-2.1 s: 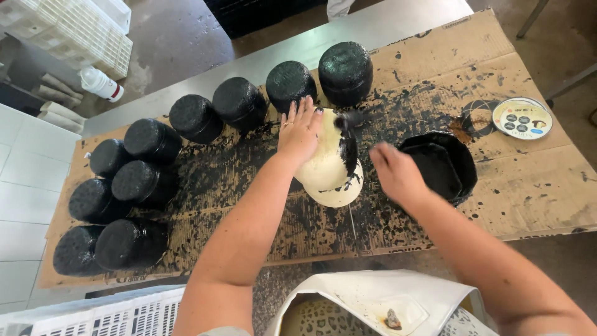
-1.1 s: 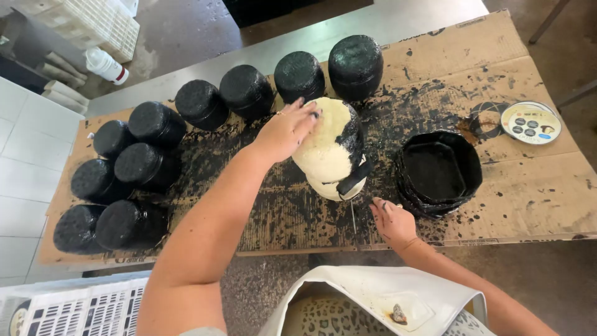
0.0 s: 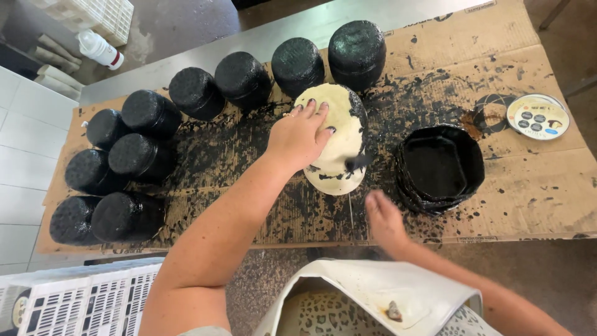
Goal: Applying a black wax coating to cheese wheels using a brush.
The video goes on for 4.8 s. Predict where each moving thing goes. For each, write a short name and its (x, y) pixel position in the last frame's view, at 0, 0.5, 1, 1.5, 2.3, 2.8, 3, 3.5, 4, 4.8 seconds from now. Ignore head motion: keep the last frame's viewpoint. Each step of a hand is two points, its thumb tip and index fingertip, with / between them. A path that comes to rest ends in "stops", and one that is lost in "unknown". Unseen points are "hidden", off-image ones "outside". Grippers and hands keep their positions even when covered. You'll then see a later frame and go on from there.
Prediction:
small black paint roller: (357, 163) (360, 152) (307, 166) (362, 157) (369, 147) (373, 150) (375, 138) (374, 141) (301, 147) (330, 154)
left hand: (329, 130)/(325, 105) (331, 126)/(328, 102) (328, 126)/(332, 107) (315, 119)/(330, 106) (312, 119)/(330, 111) (309, 118)/(329, 109) (307, 116)/(327, 110) (308, 113)/(328, 107) (318, 111)/(321, 120) (315, 108)/(313, 121)
right hand: (372, 195)/(365, 200) (372, 188)/(365, 199) (327, 192)/(320, 196) (384, 191)/(381, 204) (395, 174)/(394, 175) (376, 185)/(364, 194) (378, 170)/(366, 191) (384, 175)/(378, 199) (338, 173)/(338, 194) (366, 169)/(362, 190)

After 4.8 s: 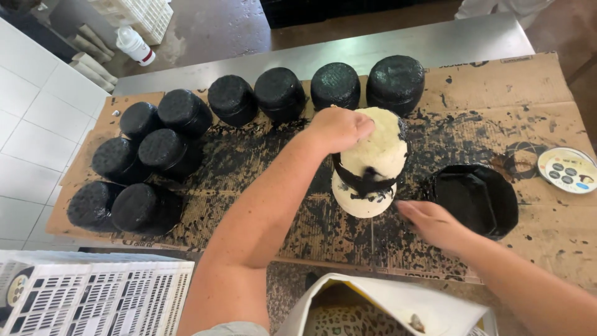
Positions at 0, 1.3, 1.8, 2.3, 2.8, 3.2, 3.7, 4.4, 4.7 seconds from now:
small black paint roller: (368, 179) (400, 169) (394, 178) (396, 173) (389, 170) (377, 175) (367, 190) (328, 170) (381, 188)
left hand: (365, 133)/(358, 145) (360, 125)/(359, 126) (364, 131)/(358, 125) (359, 132)/(358, 120) (359, 129)/(359, 119) (363, 129)/(359, 124) (362, 137)/(362, 122) (352, 135)/(360, 126) (347, 120)/(359, 124)
right hand: (404, 199)/(396, 219) (438, 180)/(456, 204) (417, 213)/(428, 208) (423, 204)/(431, 199) (409, 210)/(418, 204) (391, 218)/(403, 219) (372, 225)/(382, 227) (354, 196)/(371, 205) (401, 224)/(425, 228)

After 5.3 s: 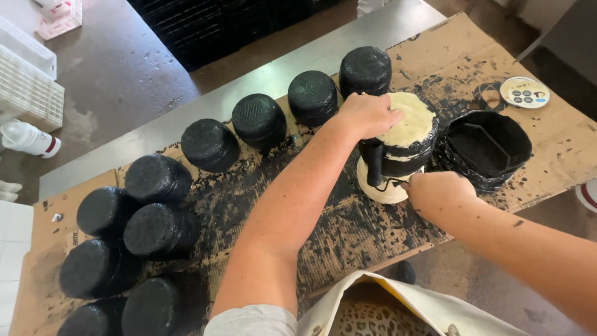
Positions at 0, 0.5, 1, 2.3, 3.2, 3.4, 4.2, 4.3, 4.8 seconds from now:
small black paint roller: (374, 162) (363, 164) (354, 156) (459, 121) (415, 130) (417, 157) (371, 176) (362, 167) (373, 177)
left hand: (400, 111)/(385, 111) (392, 112)/(384, 113) (398, 111)/(387, 114) (386, 114)/(384, 115) (384, 119)/(382, 109) (386, 117)/(383, 108) (385, 119)/(382, 112) stops
right hand: (412, 188)/(418, 197) (395, 186)/(401, 192) (377, 179)/(393, 184) (496, 148)/(496, 153) (444, 164)/(438, 158) (443, 180)/(443, 174) (391, 204)/(389, 201) (383, 200)/(380, 196) (386, 204)/(381, 203)

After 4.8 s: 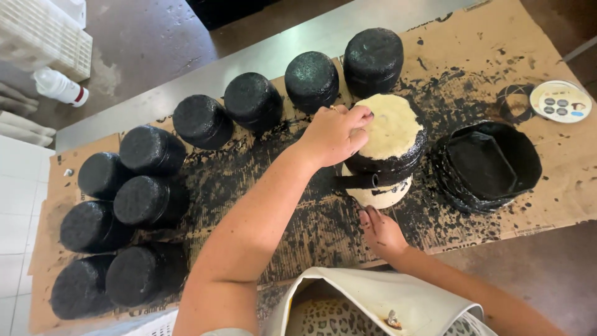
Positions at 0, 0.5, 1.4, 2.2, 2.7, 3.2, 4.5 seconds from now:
small black paint roller: (356, 182) (369, 193) (426, 174) (381, 177) (486, 139) (487, 146) (466, 162)
left hand: (363, 133)/(367, 118) (364, 134)/(369, 121) (356, 131)/(366, 120) (361, 120)/(367, 117) (364, 144)/(363, 116) (324, 228)/(307, 199) (330, 248)/(303, 224)
right hand: (362, 214)/(361, 209) (407, 223)/(413, 217) (485, 199)/(492, 194) (419, 187)/(434, 189) (510, 185)/(521, 176) (530, 172)/(527, 166) (510, 182)/(502, 182)

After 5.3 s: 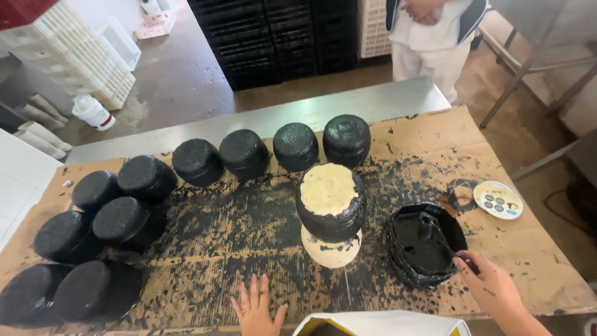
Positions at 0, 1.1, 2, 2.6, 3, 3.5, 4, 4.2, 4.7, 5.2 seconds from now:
small black paint roller: (425, 227) (445, 207) (365, 176) (345, 186) (355, 210) (350, 208) (318, 187) (353, 195) (354, 186) (338, 169)
left hand: (286, 302)/(264, 276) (272, 300)/(255, 270) (257, 301)/(241, 275) (264, 287)/(254, 260) (269, 289)/(262, 262) (270, 298)/(264, 272) (270, 298)/(265, 271) (256, 301)/(255, 278) outside/(273, 321) (220, 288)/(239, 300)
right hand: (457, 258)/(456, 258) (463, 248)/(462, 241) (399, 187)/(395, 187) (379, 198)/(377, 197) (389, 225)/(388, 223) (380, 231)/(379, 218) (353, 197)/(354, 192) (387, 205)/(386, 204) (385, 197)/(389, 195) (367, 174)/(367, 176)

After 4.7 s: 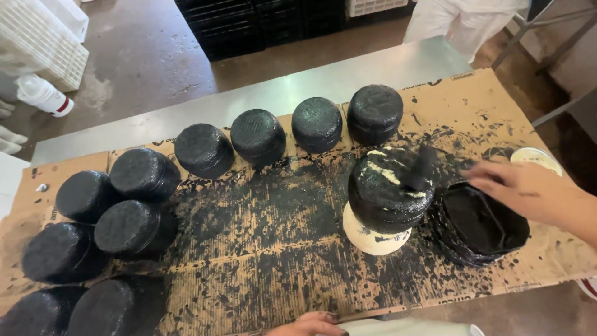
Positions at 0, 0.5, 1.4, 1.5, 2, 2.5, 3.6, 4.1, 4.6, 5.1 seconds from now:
small black paint roller: (420, 168) (399, 149) (368, 143) (356, 148) (358, 142) (350, 165) (410, 174) (438, 162) (447, 184) (446, 192)
left hand: outside/(343, 323) (319, 314)/(346, 326) (302, 295)/(329, 296) (308, 296)/(327, 289) (314, 303)/(332, 297) (318, 307)/(335, 299) (335, 308)/(350, 299) (314, 306)/(330, 295) (316, 297)/(335, 286) (309, 299)/(331, 286)
right hand: (468, 179)/(462, 175) (442, 154)/(435, 155) (410, 130)/(401, 130) (400, 135)/(393, 140) (403, 134)/(392, 130) (399, 155)/(379, 149) (491, 183)/(446, 168) (504, 175)/(493, 178) (532, 212)/(489, 187) (483, 230)/(479, 215)

